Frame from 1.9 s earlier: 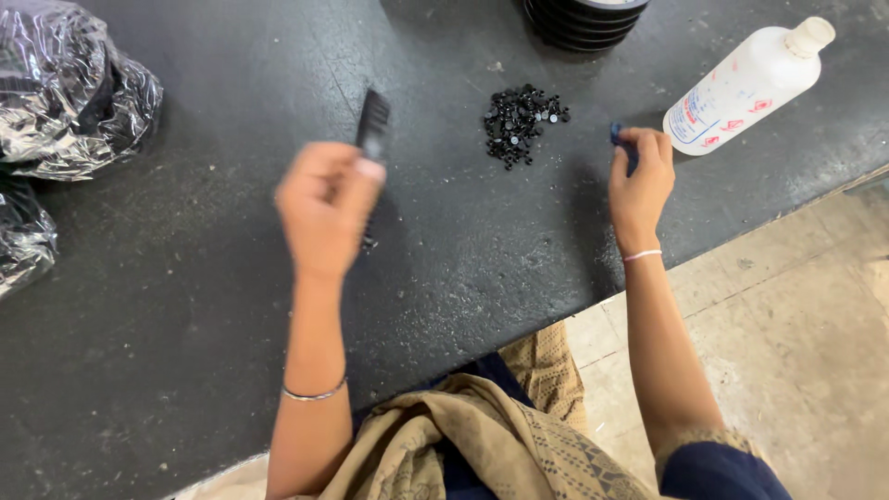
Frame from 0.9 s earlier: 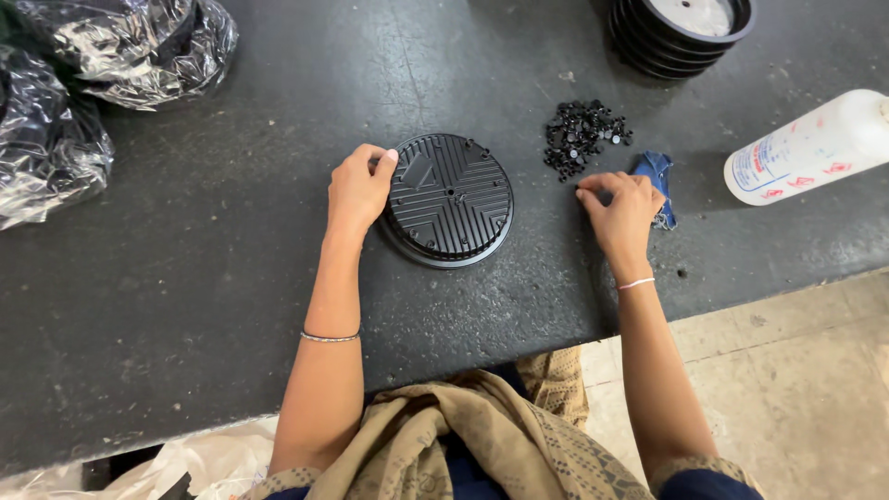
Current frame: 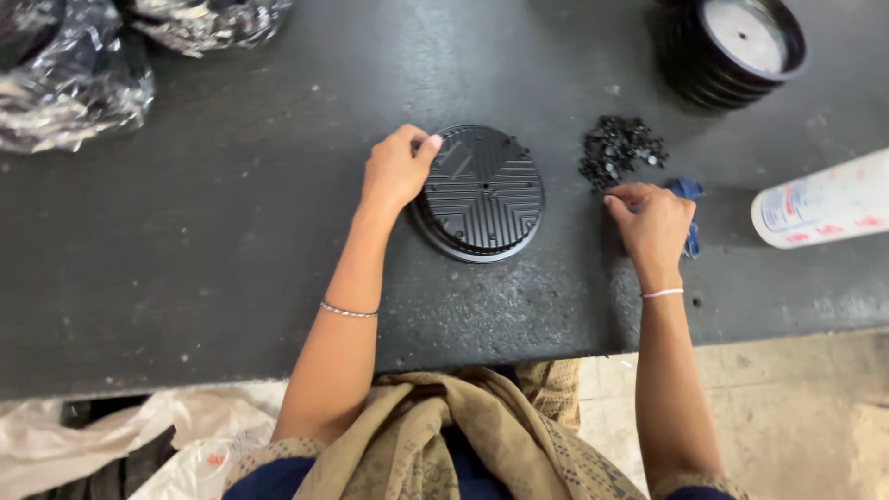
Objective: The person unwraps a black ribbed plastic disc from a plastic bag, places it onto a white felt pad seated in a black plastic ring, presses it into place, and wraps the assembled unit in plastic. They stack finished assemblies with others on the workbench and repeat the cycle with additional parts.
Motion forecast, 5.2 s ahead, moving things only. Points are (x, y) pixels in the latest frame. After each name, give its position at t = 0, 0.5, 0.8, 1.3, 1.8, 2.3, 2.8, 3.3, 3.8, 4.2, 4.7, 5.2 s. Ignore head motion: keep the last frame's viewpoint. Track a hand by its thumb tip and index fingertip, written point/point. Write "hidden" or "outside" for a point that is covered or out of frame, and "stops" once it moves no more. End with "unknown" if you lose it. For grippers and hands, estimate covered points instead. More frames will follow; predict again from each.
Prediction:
small black plug: (606, 196) (490, 182) (490, 182) (489, 181) (490, 181) (493, 182) (492, 182) (492, 182) (494, 183) (495, 185) stops
right hand: (606, 197)/(613, 193) (494, 188)/(493, 177) (492, 188)/(493, 178) (493, 187)/(492, 172) (489, 188)/(493, 175) (495, 186)/(492, 171) (494, 186)/(491, 171) (491, 185)/(489, 172) (506, 173)/(504, 104) (502, 188)/(487, 109) (493, 190)/(475, 112) (516, 147)/(529, 100)

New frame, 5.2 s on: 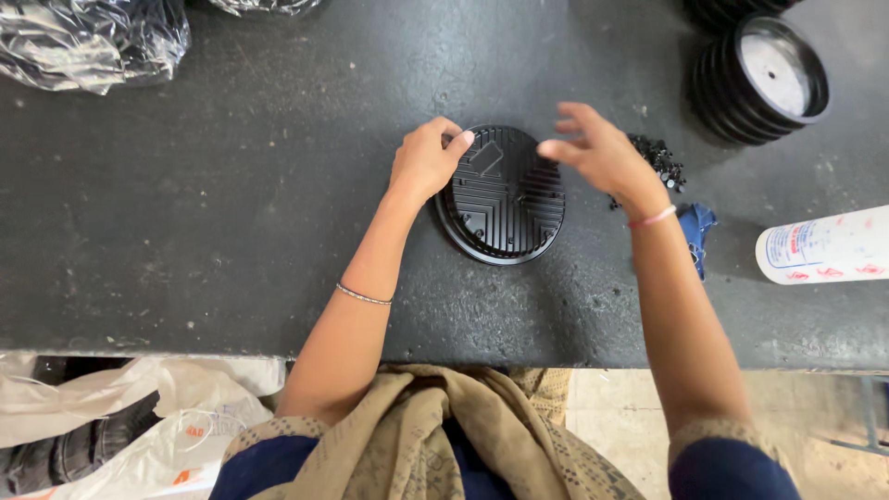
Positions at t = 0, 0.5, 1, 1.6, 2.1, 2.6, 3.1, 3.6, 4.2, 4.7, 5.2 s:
round black ribbed housing with silvery inner plate: (501, 193) (507, 181) (724, 40) (783, 67) hidden hidden hidden (787, 66) stops
clear plastic bag: hidden hidden hidden outside outside outside outside (555, 110) (578, 186) (549, 178) (511, 194)
round black ribbed housing with silvery inner plate: hidden hidden hidden outside outside outside outside (552, 104) (572, 188) (538, 196) (504, 197)
round black ribbed housing with silvery inner plate: hidden hidden hidden hidden hidden hidden hidden (550, 125) (576, 192) (547, 200) hidden
left hand: (465, 133)/(457, 134) (459, 121)/(472, 106) (450, 110)/(433, 67) (454, 107)/(439, 82) (441, 84)/(412, 52) outside outside (530, 162)/(500, 112) (585, 155)/(590, 131) (520, 105)/(517, 106) (536, 173)/(536, 131)
right hand: (544, 154)/(562, 109) (578, 205)/(559, 197) (742, 107)/(758, 109) (765, 83)/(764, 92) (612, 108)/(613, 97) (572, 131)/(566, 121) (571, 133)/(567, 124) (583, 127)/(606, 88) (582, 162)/(599, 126) (599, 152)/(603, 153) (535, 173)/(531, 141)

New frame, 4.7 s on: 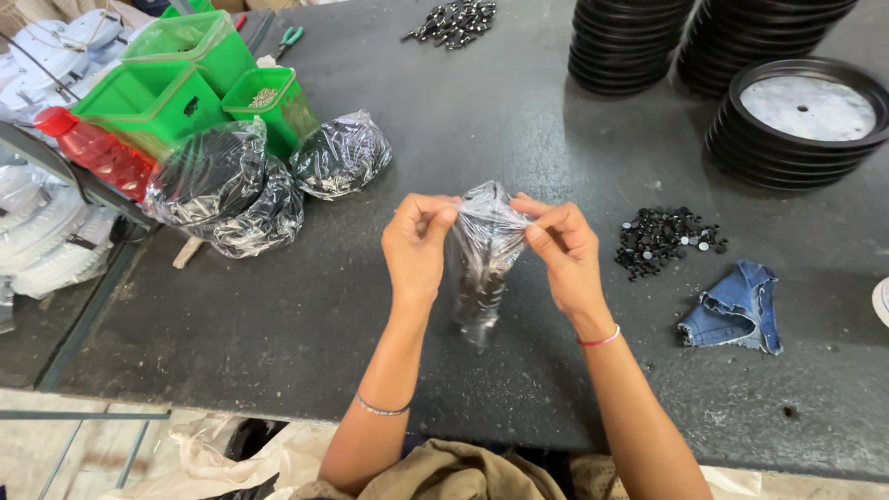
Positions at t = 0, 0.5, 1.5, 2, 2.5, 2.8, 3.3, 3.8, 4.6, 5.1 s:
clear plastic bag: (486, 257) (461, 275) (479, 287) (481, 282) (497, 280) (494, 281) (500, 281) (498, 278) (422, 271) (409, 246)
round black ribbed housing with silvery inner plate: (481, 272) (454, 277) (474, 289) (470, 285) (481, 278) (482, 276) (485, 275) (482, 273) (536, 253) (528, 252)
round black ribbed housing with silvery inner plate: (495, 275) hidden hidden hidden hidden hidden hidden hidden (532, 272) (522, 266)
left hand: (451, 209)/(449, 210) (468, 254)/(461, 224) (490, 231)/(490, 226) (525, 260)/(519, 250) (412, 224)/(401, 212) (431, 219)/(435, 228) (432, 245)/(432, 252) (432, 235)/(424, 242) (380, 212)/(376, 212) (373, 232)/(371, 225)
right hand: (531, 229)/(534, 229) (488, 256)/(481, 233) (531, 239)/(522, 241) (520, 294)/(524, 218) (573, 261)/(608, 196) (553, 269)/(560, 246) (561, 260)/(561, 261) (552, 270)/(568, 230) (609, 277)/(602, 279) (597, 278)/(615, 262)

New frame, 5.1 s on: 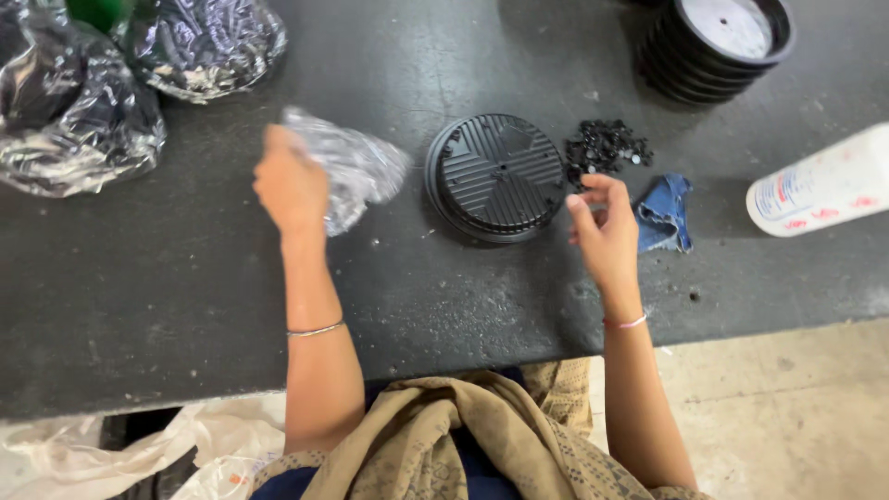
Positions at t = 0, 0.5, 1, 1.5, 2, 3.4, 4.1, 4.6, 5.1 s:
blue denim rag: (665, 215) (665, 215) (665, 215) (665, 215) (665, 215) (665, 215) (665, 215) (665, 215) (634, 210)
clear plastic bag: (350, 167) (600, 235) hidden hidden hidden hidden hidden hidden hidden
round black ribbed housing with silvery inner plate: (499, 174) (499, 174) (499, 174) (499, 174) (499, 174) (586, 260) (523, 116) (487, 92) (487, 92)
round black ribbed housing with silvery inner plate: (493, 192) (493, 192) (493, 192) (493, 192) (493, 192) (487, 194) (381, 202) (384, 204) (451, 229)
left hand: (298, 149)/(294, 140) (597, 288)/(602, 234) (523, 254)/(533, 212) (397, 179)/(391, 152) (447, 116)/(442, 115) (445, 156)/(438, 149) (339, 149)/(338, 145) (340, 152)/(338, 146) (394, 156)/(396, 145)
right hand: (572, 197)/(587, 180) (593, 277)/(616, 238) (670, 328)/(656, 332) (613, 266)/(608, 266) (615, 272)/(619, 264) (651, 275)/(648, 263) (542, 174)/(540, 141) (502, 181)/(504, 150) (640, 203)/(656, 182)

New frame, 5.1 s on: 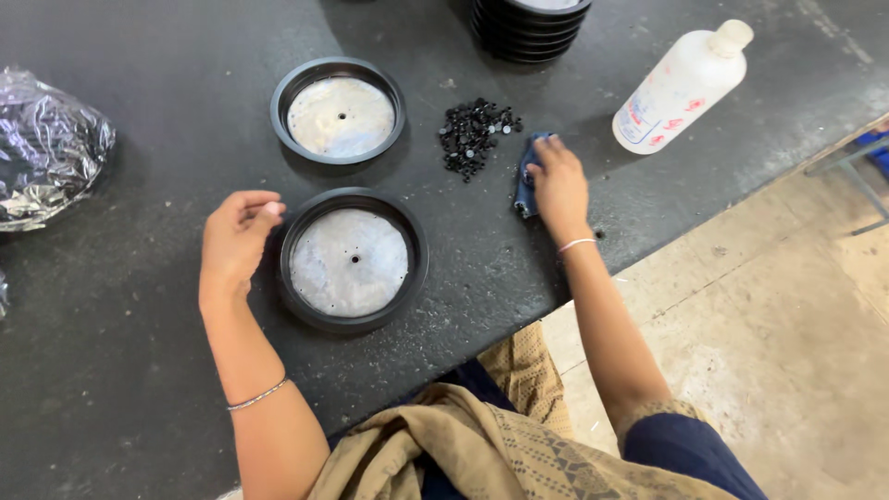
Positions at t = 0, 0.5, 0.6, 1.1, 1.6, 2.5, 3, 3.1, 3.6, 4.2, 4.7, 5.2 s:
blue denim rag: (532, 174) (712, 71) (735, 57) (716, 67) (783, 50) (710, 69) (612, 146) (594, 161) (492, 244) (487, 263) (423, 251) (404, 257)
round black ribbed housing with silvery inner plate: (353, 260) (353, 260) (353, 260) (353, 260) (353, 260) (353, 260) (353, 260) (353, 260) (353, 260) (343, 264) (326, 284) (327, 277)
white plastic bottle: (679, 90) (679, 90) (679, 90) (666, 95) (715, 44) (655, 85) (625, 115) stops
left hand: (276, 206)/(275, 194) (245, 204)/(245, 195) (247, 203)/(247, 194) (246, 205)/(246, 196) (236, 204)/(236, 194) (243, 202)/(239, 192) (285, 201)/(278, 193) (306, 215)/(295, 201) (378, 210)/(389, 190) (397, 327)/(393, 301) (364, 298)/(345, 271) (386, 291)/(338, 252)
right hand: (534, 165)/(541, 141) (762, 34)/(749, 17) (777, 16)/(775, 1) (715, 60)/(727, 50) (822, 18)/(831, 2) (721, 42)/(728, 31) unknown

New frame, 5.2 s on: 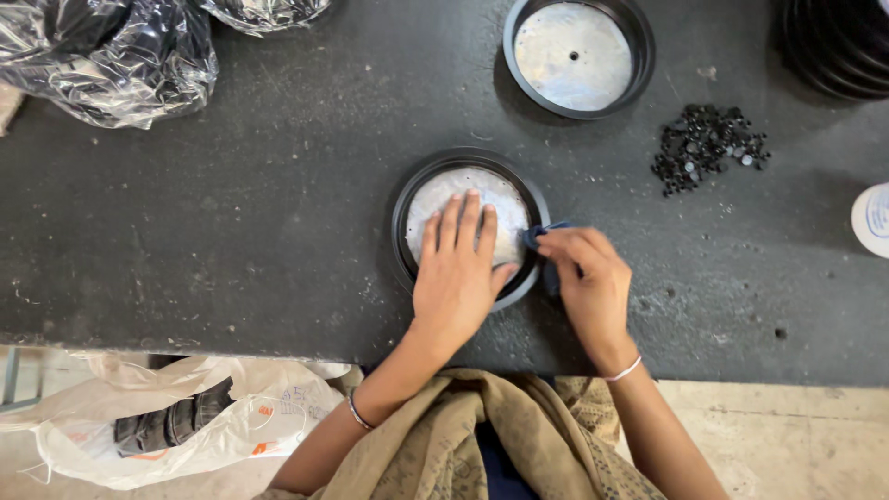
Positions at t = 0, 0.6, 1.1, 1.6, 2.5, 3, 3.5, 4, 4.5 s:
blue denim rag: (547, 246) (564, 236) (461, 124) (568, 281) (515, 172) (440, 232) (466, 270) (568, 237) (574, 256)
left hand: (511, 268)/(488, 207) (512, 267)/(488, 208) (513, 266)/(489, 209) (511, 267)/(490, 210) (416, 262)/(397, 225) (384, 239)/(392, 220) (408, 252)/(397, 216) (401, 257)/(389, 220) (396, 259)/(383, 220)
right hand: (553, 246)/(547, 238) (563, 244)/(548, 242) (473, 151)/(466, 152) (544, 311)/(524, 300) (448, 171)/(439, 159) (437, 285)/(404, 286) (477, 331)/(433, 322) (583, 284)/(546, 272) (554, 280)/(532, 274)

